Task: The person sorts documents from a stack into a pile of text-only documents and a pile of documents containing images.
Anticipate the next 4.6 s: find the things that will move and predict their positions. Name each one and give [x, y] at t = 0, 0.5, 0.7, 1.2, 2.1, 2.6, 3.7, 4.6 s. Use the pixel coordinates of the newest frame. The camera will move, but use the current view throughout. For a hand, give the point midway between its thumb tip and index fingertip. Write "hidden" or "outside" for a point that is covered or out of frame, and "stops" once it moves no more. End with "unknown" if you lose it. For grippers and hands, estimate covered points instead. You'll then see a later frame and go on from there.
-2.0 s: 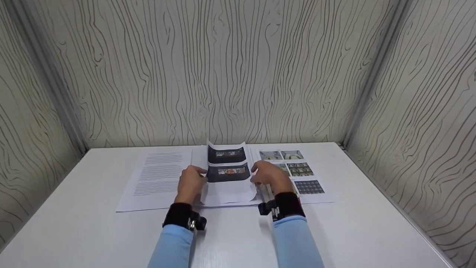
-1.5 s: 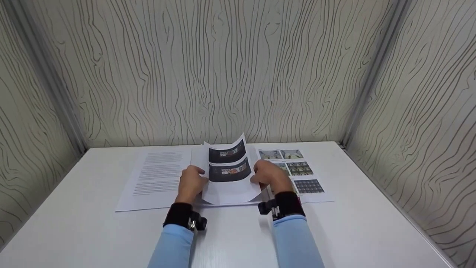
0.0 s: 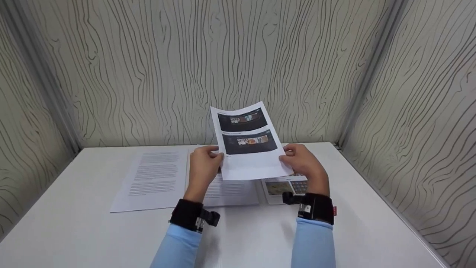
sheet with two dark screenshots: [248, 141] [282, 142] [289, 150] [289, 165] [288, 173] stops
left hand: [228, 157] [262, 164] [273, 173] [277, 191] [277, 191] [277, 192] [278, 189] [270, 165]
right hand: [287, 161] [322, 160] [329, 166] [329, 179] [329, 190] [325, 187] [327, 185] [289, 151]

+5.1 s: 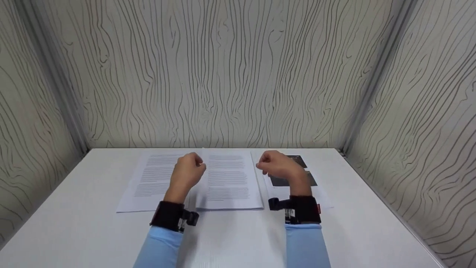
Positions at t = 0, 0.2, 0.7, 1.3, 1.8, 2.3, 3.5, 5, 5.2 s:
text-only sheet: [228, 177] [228, 177] [228, 177] [228, 177] [228, 177] [228, 176] [221, 167] [157, 159] [155, 164]
left hand: [209, 170] [202, 177] [204, 187] [203, 193] [207, 190] [211, 187] [198, 180] [132, 176] [129, 181]
right hand: [263, 171] [260, 176] [263, 189] [265, 197] [262, 196] [259, 192] [252, 184] [192, 185] [189, 191]

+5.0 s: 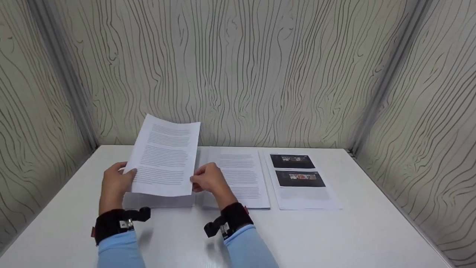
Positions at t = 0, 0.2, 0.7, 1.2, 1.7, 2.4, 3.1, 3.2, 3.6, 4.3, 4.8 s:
text-only sheet: [164, 157] [162, 162] [166, 174] stops
left hand: [139, 173] [136, 178] [143, 187] [144, 187] [141, 188] [142, 187] [147, 163] [156, 159] [203, 175] [212, 189] [213, 190]
right hand: [199, 184] [196, 189] [199, 195] [202, 198] [203, 195] [202, 196] [229, 172] [245, 168] [274, 185] [269, 192] [266, 191]

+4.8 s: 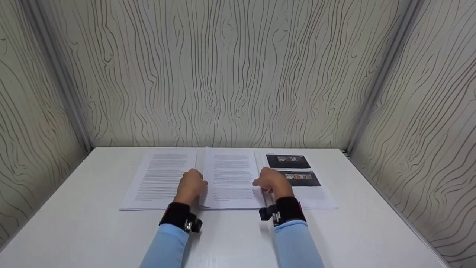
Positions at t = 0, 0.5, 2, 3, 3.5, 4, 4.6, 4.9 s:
text-only sheet: [232, 176] [232, 176] [230, 172] [230, 176] [220, 162] [180, 153] [158, 169] [160, 171]
left hand: [210, 191] [215, 184] [208, 181] [210, 184] [199, 170] [157, 165] [137, 178] [140, 181]
right hand: [263, 191] [262, 191] [265, 191] [262, 191] [253, 179] [216, 175] [193, 192] [195, 193]

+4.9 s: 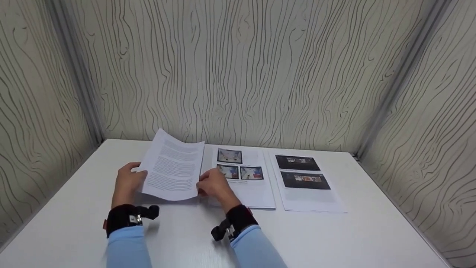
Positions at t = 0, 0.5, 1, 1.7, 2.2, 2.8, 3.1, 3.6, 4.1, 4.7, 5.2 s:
left hand: [151, 174] [152, 177] [151, 180] [145, 178] [139, 172] [157, 160] [179, 164] [211, 184] [216, 192] [219, 192] [225, 183]
right hand: [204, 190] [205, 193] [205, 195] [206, 195] [208, 188] [251, 172] [270, 180] [278, 194] [273, 196] [271, 196] [269, 191]

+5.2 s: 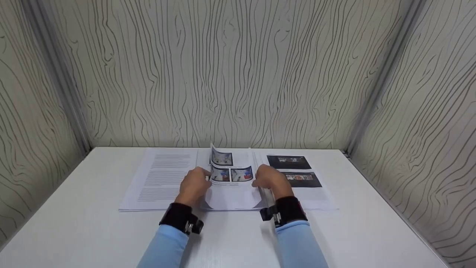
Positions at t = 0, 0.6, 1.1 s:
sheet with three photos: [231, 177] [232, 176] [239, 155]
left hand: [216, 186] [217, 187] [221, 171]
right hand: [261, 192] [263, 189] [276, 168]

